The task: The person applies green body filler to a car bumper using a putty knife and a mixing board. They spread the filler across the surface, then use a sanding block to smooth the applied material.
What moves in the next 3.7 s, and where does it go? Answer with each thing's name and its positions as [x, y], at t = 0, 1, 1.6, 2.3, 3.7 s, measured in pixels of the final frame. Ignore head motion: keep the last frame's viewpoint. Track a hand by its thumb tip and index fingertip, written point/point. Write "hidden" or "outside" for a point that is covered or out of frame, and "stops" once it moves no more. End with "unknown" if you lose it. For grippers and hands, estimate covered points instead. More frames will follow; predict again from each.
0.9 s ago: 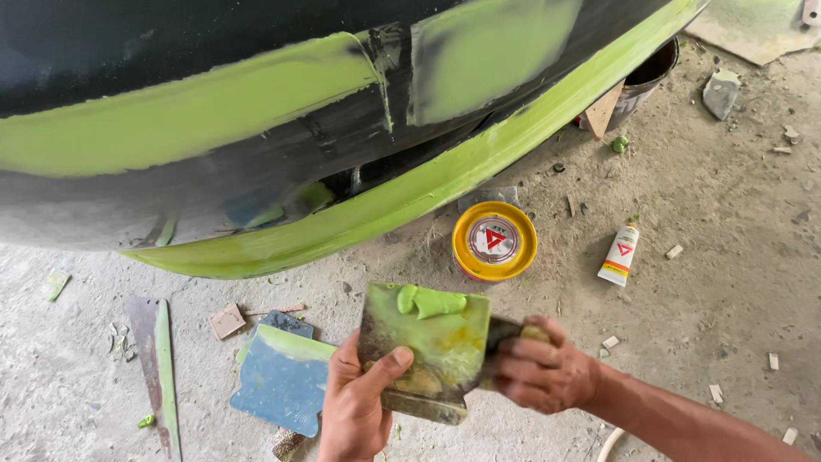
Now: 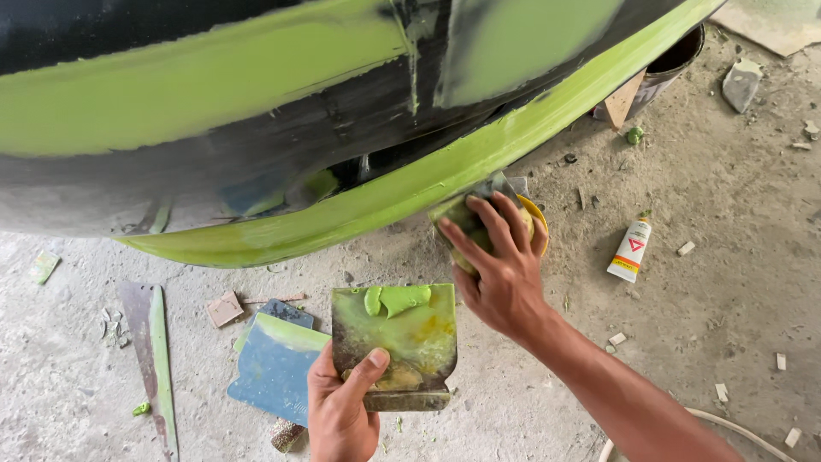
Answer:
dark filler-stained putty spreader: [480, 222] [478, 271] [472, 212] [464, 206] [459, 207]
right hand: [455, 260]/[448, 223] [461, 302]/[462, 291] [457, 250]/[438, 215] [443, 243]/[425, 204] [438, 242]/[422, 205]

